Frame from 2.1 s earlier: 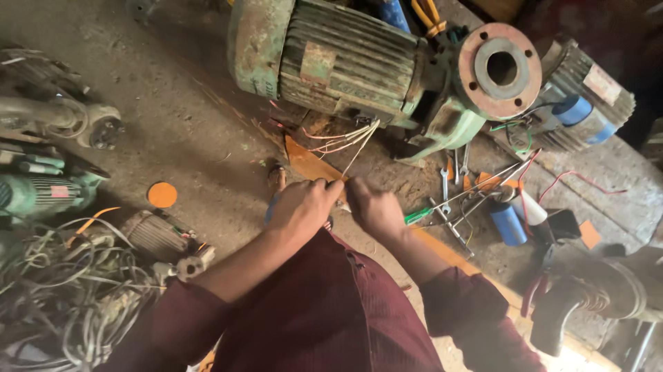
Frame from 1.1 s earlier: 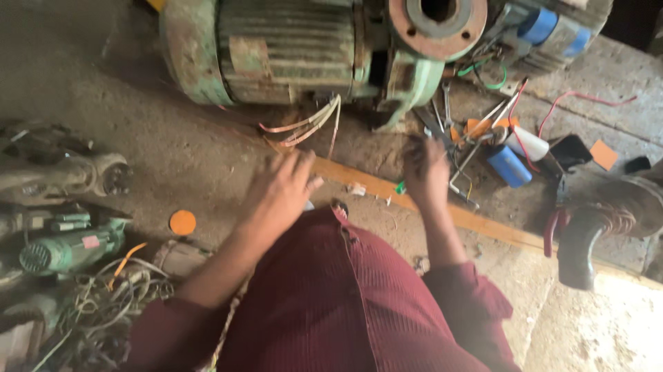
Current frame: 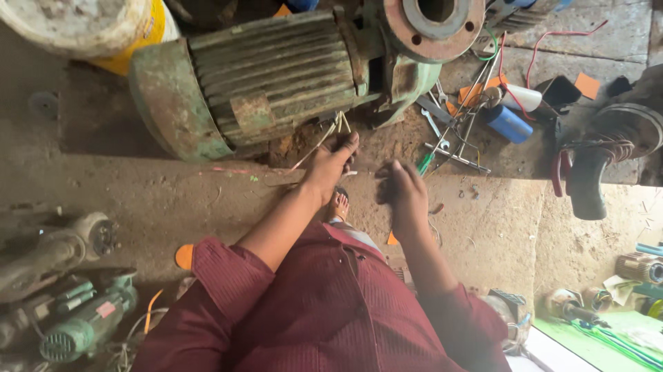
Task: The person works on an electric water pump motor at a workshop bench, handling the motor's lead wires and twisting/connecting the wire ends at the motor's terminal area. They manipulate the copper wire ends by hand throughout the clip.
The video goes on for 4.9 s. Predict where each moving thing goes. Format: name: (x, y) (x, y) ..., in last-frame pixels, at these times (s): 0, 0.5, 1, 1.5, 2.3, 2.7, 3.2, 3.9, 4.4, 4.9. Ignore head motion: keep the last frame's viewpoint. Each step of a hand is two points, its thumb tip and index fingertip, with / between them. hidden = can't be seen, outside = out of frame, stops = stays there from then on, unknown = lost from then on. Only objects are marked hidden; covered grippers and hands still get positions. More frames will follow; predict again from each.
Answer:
cream-sleeved motor lead wires with copper ends: (338, 132) (334, 133) (333, 133) (329, 130) (332, 136) (334, 139) (329, 135) stops
left hand: (354, 139)/(355, 147) (348, 139)/(354, 149) (351, 141)/(355, 150) (349, 142)/(352, 147) (349, 146)/(350, 151) (342, 147)/(345, 157) (339, 144)/(342, 151) (343, 142)/(345, 149) (336, 141)/(335, 145) (334, 142)/(334, 147)
right hand: (395, 172)/(395, 166) (366, 176)/(367, 165) (365, 183)/(363, 176) (360, 199)/(354, 184) (368, 188)/(377, 182) (362, 207)/(353, 187) (355, 175)/(352, 166) (366, 188)/(372, 174) (347, 184)/(350, 163) (352, 188)/(360, 169)

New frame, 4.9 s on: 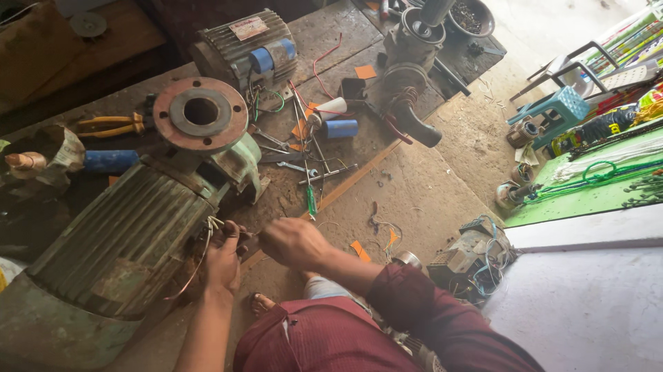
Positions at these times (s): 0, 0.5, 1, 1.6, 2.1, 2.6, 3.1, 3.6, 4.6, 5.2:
cream-sleeved motor lead wires with copper ends: (214, 226) (214, 226) (215, 225) (215, 225) (216, 225) (214, 226) (213, 225) (213, 226) (226, 227) (216, 240)
left hand: (231, 225)/(237, 227) (231, 224)/(236, 228) (233, 225)/(237, 227) (233, 224)/(238, 227) (233, 225)/(240, 228) (231, 224)/(237, 228) (230, 226)/(233, 227) (228, 224)/(234, 227) (249, 235)/(261, 236) (239, 279)/(234, 281)
right hand: (265, 245)/(259, 228) (270, 249)/(253, 232) (269, 247)/(256, 229) (277, 256)/(258, 245) (266, 237)/(259, 225) (265, 238)/(267, 237) (261, 239)/(254, 233) (270, 249)/(267, 241) (286, 244)/(281, 232) (234, 256)/(225, 250)

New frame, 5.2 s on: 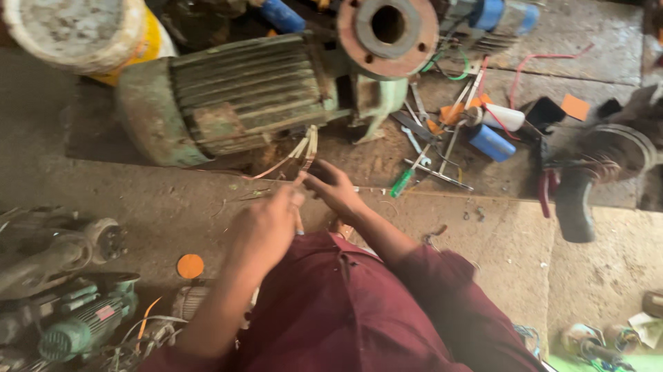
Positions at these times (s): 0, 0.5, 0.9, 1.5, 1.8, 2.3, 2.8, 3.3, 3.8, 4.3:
cream-sleeved motor lead wires with copper ends: (306, 153) (320, 151) (302, 145) stops
left hand: (295, 201)/(291, 198) (323, 199)/(330, 190) (304, 154)/(307, 156) (311, 154)/(311, 164) (310, 152)/(311, 159) (315, 154)/(315, 161) stops
right hand: (307, 176)/(305, 165) (367, 187)/(360, 188) (359, 196)/(355, 184) (356, 197)/(354, 190) (342, 224)/(339, 208) (332, 220)/(332, 195) (329, 207)/(334, 201) (329, 213)/(332, 190) (340, 207)/(345, 184) (353, 180)/(334, 193)

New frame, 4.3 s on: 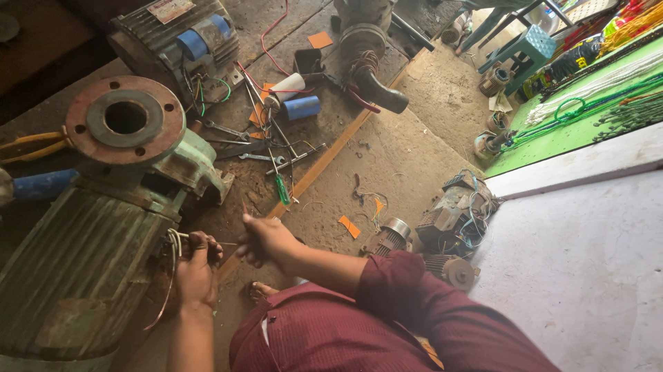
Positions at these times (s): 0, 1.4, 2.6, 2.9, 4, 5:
left hand: (197, 234)/(206, 239) (198, 233)/(209, 240) (195, 234)/(207, 240) (195, 234)/(205, 241) (200, 234)/(208, 239) (202, 225)/(220, 234)
right hand: (240, 222)/(240, 245) (249, 262)/(240, 251) (257, 256)/(243, 246) (243, 252)/(240, 244) (242, 252)/(239, 241) (248, 235)/(240, 221)

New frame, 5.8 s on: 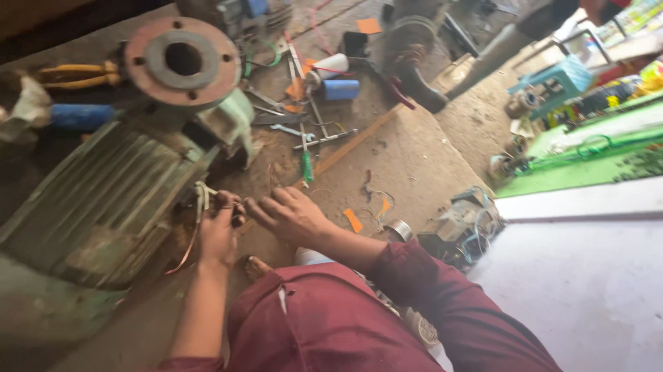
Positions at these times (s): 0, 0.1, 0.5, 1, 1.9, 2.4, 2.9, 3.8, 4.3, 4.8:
left hand: (229, 196)/(232, 198) (227, 195)/(231, 198) (224, 192)/(231, 199) (221, 192)/(228, 198) (217, 194)/(225, 200) (221, 200)/(225, 199) (246, 215)/(249, 211) (265, 213)/(253, 210) (222, 211)/(204, 210) (241, 185)/(234, 179)
right hand: (268, 222)/(246, 201) (258, 225)/(248, 201) (284, 225)/(259, 213) (273, 229)/(252, 215) (272, 218)/(256, 206) (270, 232)/(265, 219) (324, 203)/(314, 191) (211, 210)/(200, 214) (263, 172)/(256, 177) (279, 195)/(273, 199)

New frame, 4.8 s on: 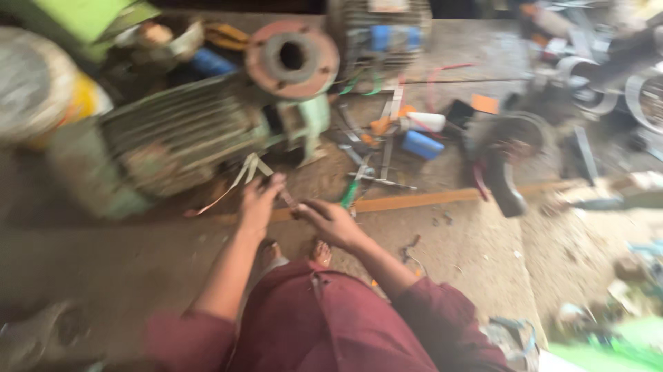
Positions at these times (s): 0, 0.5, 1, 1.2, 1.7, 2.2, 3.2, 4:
left hand: (281, 182)/(281, 174) (268, 181)/(272, 183) (268, 179)/(272, 190) (269, 179)/(273, 186) (283, 176)/(287, 187) (281, 174)/(287, 185) (277, 177)/(281, 189) (282, 173)/(289, 185)
right hand: (304, 208)/(300, 209) (288, 215)/(286, 213) (282, 232)/(274, 215) (286, 233)/(271, 217) (289, 211)/(303, 214) (290, 210)/(293, 190) (286, 209)/(289, 197) (293, 205)/(295, 197)

